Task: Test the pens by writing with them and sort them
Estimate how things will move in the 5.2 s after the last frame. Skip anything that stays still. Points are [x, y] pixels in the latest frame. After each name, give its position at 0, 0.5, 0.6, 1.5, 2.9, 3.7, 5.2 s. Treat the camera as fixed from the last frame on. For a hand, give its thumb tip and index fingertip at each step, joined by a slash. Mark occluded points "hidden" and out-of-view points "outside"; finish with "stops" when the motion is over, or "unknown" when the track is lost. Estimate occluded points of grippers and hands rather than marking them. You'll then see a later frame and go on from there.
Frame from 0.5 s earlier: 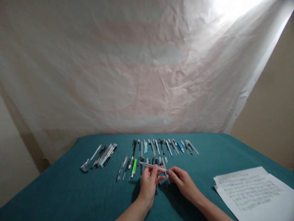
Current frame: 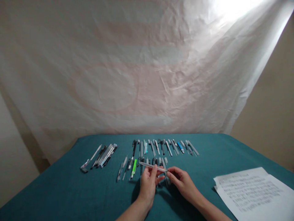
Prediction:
clear pen barrel: [153, 167] [154, 167] [153, 167] [150, 166] [151, 165] [145, 163] [165, 179]
thin pen refill: hidden hidden hidden hidden hidden [178, 165] [171, 182]
left hand: [156, 166]/[158, 167] [156, 166]/[158, 167] [156, 166]/[158, 167] [153, 165]/[154, 166] [155, 166]/[157, 165] [148, 164]/[150, 164] [168, 176]/[169, 178]
right hand: [169, 173]/[167, 176] [168, 172]/[166, 174] [169, 172]/[166, 177] [171, 166]/[168, 165] [164, 172]/[161, 172] [188, 177]/[186, 179] [165, 167]/[165, 172]

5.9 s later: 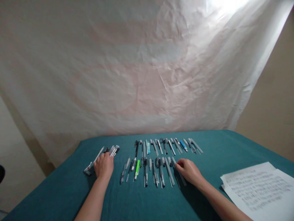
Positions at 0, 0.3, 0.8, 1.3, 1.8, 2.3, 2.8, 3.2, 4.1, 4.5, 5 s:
black grip pen: [116, 152] [116, 152] [113, 156] [127, 149] [171, 164] [179, 166] [174, 172] stops
left hand: [113, 157]/[111, 155] [114, 157]/[112, 158] [116, 158]/[112, 162] [131, 149]/[129, 153] [167, 167]/[164, 170] [173, 170]/[172, 179] [168, 172]/[174, 180] stops
right hand: [176, 164]/[177, 167] [175, 163]/[177, 167] [175, 164]/[177, 167] [176, 158]/[175, 159] [180, 153]/[178, 157] [182, 152]/[183, 159] [179, 155]/[175, 157] [178, 156]/[179, 162] [179, 154]/[174, 158] stops

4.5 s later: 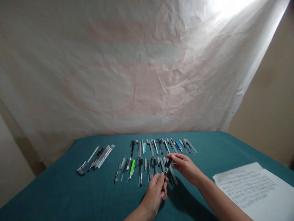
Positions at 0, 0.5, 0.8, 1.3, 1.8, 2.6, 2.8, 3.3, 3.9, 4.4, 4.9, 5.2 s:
right hand: [172, 156]/[168, 156] [172, 156]/[169, 157] [172, 156]/[169, 159] [175, 153]/[171, 153] [172, 158]/[173, 157] [174, 162]/[173, 166] [175, 162]/[173, 165] [175, 162]/[172, 164] [176, 163]/[174, 164] [174, 161]/[174, 165] [173, 162]/[172, 163] [174, 165]/[171, 160]

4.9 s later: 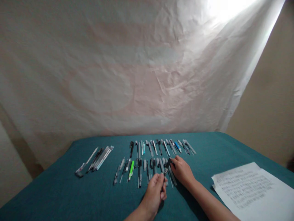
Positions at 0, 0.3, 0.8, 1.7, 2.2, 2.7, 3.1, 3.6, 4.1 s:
black ink refill: hidden hidden hidden hidden hidden hidden hidden [175, 156] [180, 169]
right hand: [173, 163]/[171, 164] [174, 165]/[171, 161] [174, 164]/[171, 162] [173, 163]/[169, 160] [171, 162]/[169, 163] [171, 158]/[169, 159] [174, 153]/[168, 157] [181, 146]/[178, 148] [175, 156]/[175, 157]

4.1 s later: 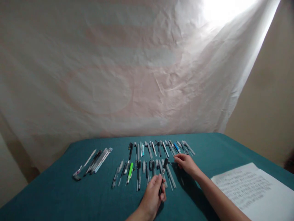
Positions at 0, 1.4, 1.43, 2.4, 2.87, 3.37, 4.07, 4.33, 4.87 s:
black grip pen: [163, 173] [177, 171] [177, 172] [176, 176] [175, 178] [177, 173] stops
frosted grey pen: [104, 160] [104, 160] [104, 160] [104, 160] [107, 155] [109, 152] [119, 150] [155, 164] [171, 171]
translucent pen cap: hidden hidden hidden hidden hidden hidden [125, 140] [158, 149] [171, 159]
left hand: [161, 175]/[165, 182] [160, 175]/[166, 182] [160, 176]/[166, 182] [157, 169]/[162, 175] [115, 153]/[114, 150] [110, 154]/[107, 153] [125, 144]/[123, 147] [156, 154]/[157, 160] [173, 161]/[174, 168]
right hand: [174, 158]/[174, 159] [175, 159]/[175, 163] [175, 160]/[176, 164] [175, 165]/[175, 168] [176, 169]/[177, 172] [194, 174]/[196, 176] [203, 177]/[206, 180] [178, 165]/[180, 170] [172, 157]/[173, 164]

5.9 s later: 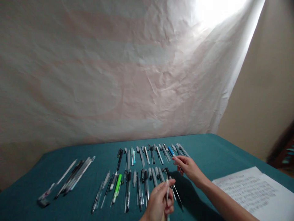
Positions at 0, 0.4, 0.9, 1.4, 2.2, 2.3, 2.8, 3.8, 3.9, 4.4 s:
translucent pen cap: [176, 160] [172, 165] [172, 167] [171, 167] hidden hidden hidden hidden hidden hidden
left hand: [169, 181]/[174, 181] [172, 184]/[175, 182] [170, 182]/[172, 183] [169, 181]/[170, 182] [170, 183]/[172, 187] [172, 185]/[173, 190] [171, 185]/[175, 193] stops
right hand: [174, 159]/[172, 161] [172, 166]/[172, 167] [172, 164]/[172, 167] [172, 166]/[171, 169] [165, 172]/[171, 179] [168, 168]/[173, 175] [170, 165]/[166, 171] [170, 164]/[167, 173] [169, 167]/[171, 174] [170, 165]/[167, 171]

